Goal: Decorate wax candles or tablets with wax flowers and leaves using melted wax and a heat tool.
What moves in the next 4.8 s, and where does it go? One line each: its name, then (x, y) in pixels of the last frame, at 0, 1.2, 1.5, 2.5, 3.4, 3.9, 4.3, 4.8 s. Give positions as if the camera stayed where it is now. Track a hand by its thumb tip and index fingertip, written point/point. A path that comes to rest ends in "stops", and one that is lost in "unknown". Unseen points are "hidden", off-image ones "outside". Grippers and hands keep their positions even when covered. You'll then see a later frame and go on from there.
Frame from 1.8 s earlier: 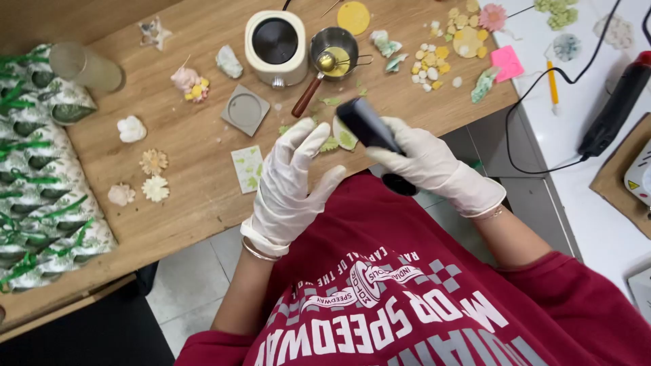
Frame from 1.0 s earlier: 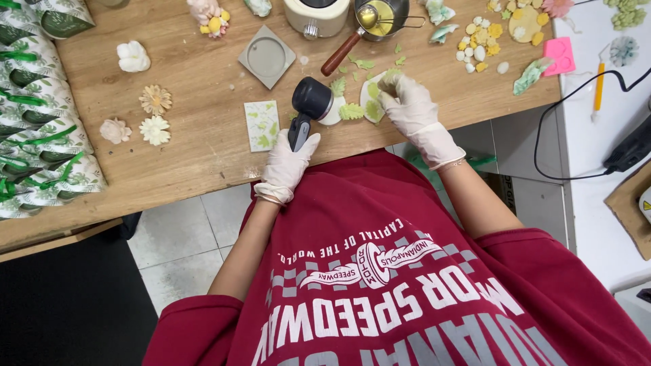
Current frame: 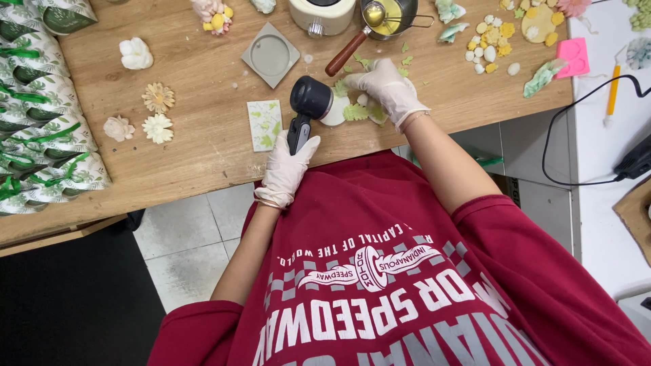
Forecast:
small green wax leaf: (398, 74) (398, 74) (398, 74) (398, 74) (395, 74) (370, 84) (351, 94) (343, 95)
right hand: (345, 83)/(358, 85) (337, 87)/(346, 93) (344, 83)/(353, 93) (398, 83)/(398, 82) (396, 78)/(405, 72) (372, 86)/(378, 84) (352, 96)/(360, 90) (344, 103)/(349, 93)

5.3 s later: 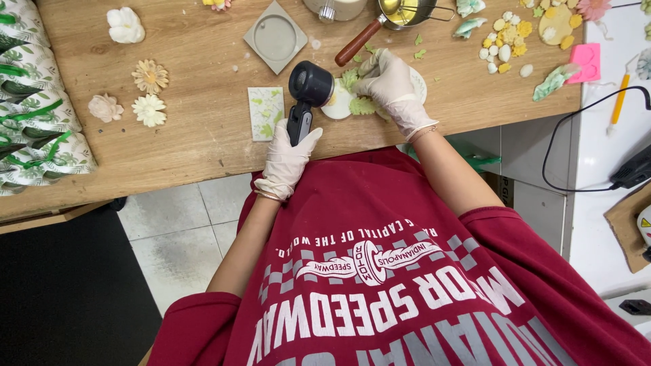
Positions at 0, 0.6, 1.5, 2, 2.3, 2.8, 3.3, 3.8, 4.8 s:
dark handheld mini fan: (305, 102) (301, 101) (281, 120) (269, 127) (270, 130) (261, 131) (257, 133) (261, 132) (219, 122)
small green wax leaf: (354, 85) (361, 86) (406, 102) (401, 104) (401, 105) (399, 106) (399, 105) (398, 106) (364, 126)
left hand: (320, 132)/(299, 125) (313, 130)/(303, 129) (287, 126)/(288, 120) (276, 134)/(275, 129) (276, 136)/(280, 133) (269, 137)/(268, 132) (263, 139)/(267, 135) (268, 139)/(263, 133) (334, 146)/(305, 101)
right hand: (353, 90)/(365, 73) (360, 91)/(367, 72) (412, 102)/(421, 93) (410, 102)/(416, 92) (408, 104)/(413, 94) (408, 106)/(413, 96) (405, 105)/(412, 93) (404, 107)/(410, 95) (370, 129)/(372, 124)

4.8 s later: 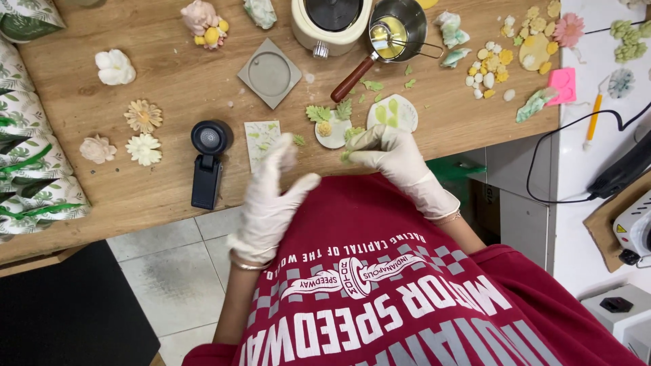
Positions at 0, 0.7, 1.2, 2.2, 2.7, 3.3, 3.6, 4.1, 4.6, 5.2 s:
small metal spoon: (397, 40) (394, 32) (400, 25) (408, 31) (374, 118) (359, 128) (359, 128) (385, 107) (402, 40) (391, 39)
small green wax leaf: (347, 156) (290, 165) (289, 166) (293, 166) (294, 165) (294, 169) (294, 169) (310, 154) (332, 123) (355, 122)
left hand: (319, 177)/(288, 134) (299, 168)/(293, 153) (297, 169)/(292, 155) (295, 169)/(292, 159) (294, 171)/(291, 161) (293, 174)/(289, 165) (293, 175)/(289, 165) (305, 153)/(307, 145) (324, 124)/(333, 115) (340, 146)/(333, 119)
right hand: (353, 155)/(354, 150) (428, 30)/(441, 24) (420, 6)/outside (441, 20)/(434, 15) (410, 107)/(401, 104) (389, 114)/(380, 115) (389, 111)/(382, 114) (431, 95)/(417, 98) (423, 37)/(429, 18) (357, 123)/(364, 117)

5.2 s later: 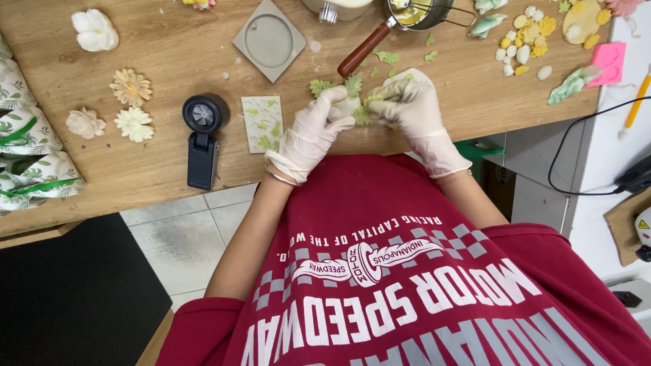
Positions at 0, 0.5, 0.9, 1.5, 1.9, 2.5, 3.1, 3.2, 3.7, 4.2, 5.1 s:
small green wax leaf: (370, 101) (356, 98) (354, 98) (353, 97) (353, 99) (352, 93) stops
left hand: (352, 127)/(346, 97) (339, 122)/(335, 112) (337, 129)/(344, 105) (334, 131)/(347, 101) (335, 130)/(345, 98) (335, 131)/(344, 102) (336, 133)/(346, 97) (336, 134)/(346, 98) (336, 135)/(348, 97) (338, 139)/(349, 97) (340, 139)/(350, 97)
right hand: (372, 102)/(380, 95) (360, 96)/(367, 93) (358, 98)/(365, 94) (358, 96)/(371, 92) (357, 97)/(369, 90) (355, 99)/(368, 86) (355, 101)/(367, 89) (355, 101)/(368, 88) (356, 100)/(369, 90) (356, 101)/(369, 89) (393, 74)/(403, 88)

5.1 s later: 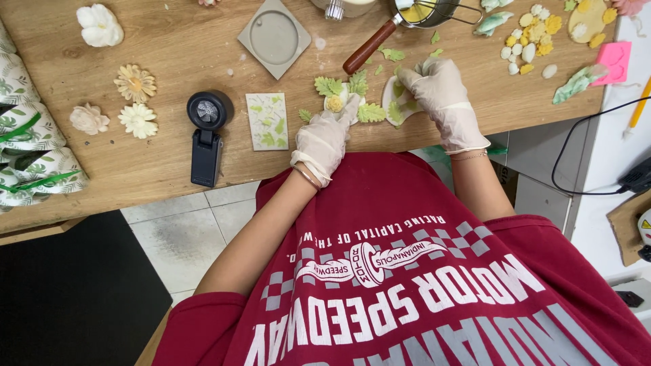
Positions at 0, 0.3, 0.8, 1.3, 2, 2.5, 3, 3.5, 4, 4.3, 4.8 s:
dark handheld mini fan: (207, 135) (207, 135) (207, 135) (207, 135) (207, 135) (207, 135) (207, 135) (213, 133) (225, 124) (271, 96) (324, 105)
left hand: (344, 137)/(355, 95) (343, 137)/(354, 95) (344, 135)/(354, 94) (345, 137)/(353, 94) (335, 143)/(339, 107) (345, 135)/(355, 93) (319, 139)/(301, 141) (236, 138)/(177, 117) (237, 128)/(243, 111) (287, 120)/(264, 99) (330, 134)/(308, 96)
right hand: (399, 72)/(409, 86) (406, 80)/(413, 91) (407, 88)/(408, 97) (412, 87)/(415, 97) (440, 81)/(439, 93) (405, 83)/(404, 88) (437, 76)/(448, 86) (431, 88)/(434, 92) (431, 93)/(433, 97) (410, 100)/(412, 102) (371, 93)/(379, 80)

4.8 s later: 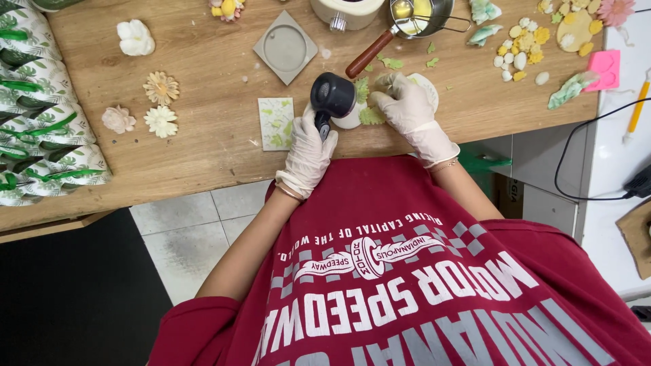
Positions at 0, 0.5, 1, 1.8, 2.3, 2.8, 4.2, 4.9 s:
right hand: (372, 96)/(380, 84) (361, 98)/(373, 86) (358, 96)/(370, 85) (357, 96)/(367, 83) (412, 90)/(416, 85) (475, 91)/(507, 75) (470, 94)/(501, 74) (473, 95)/(500, 76)

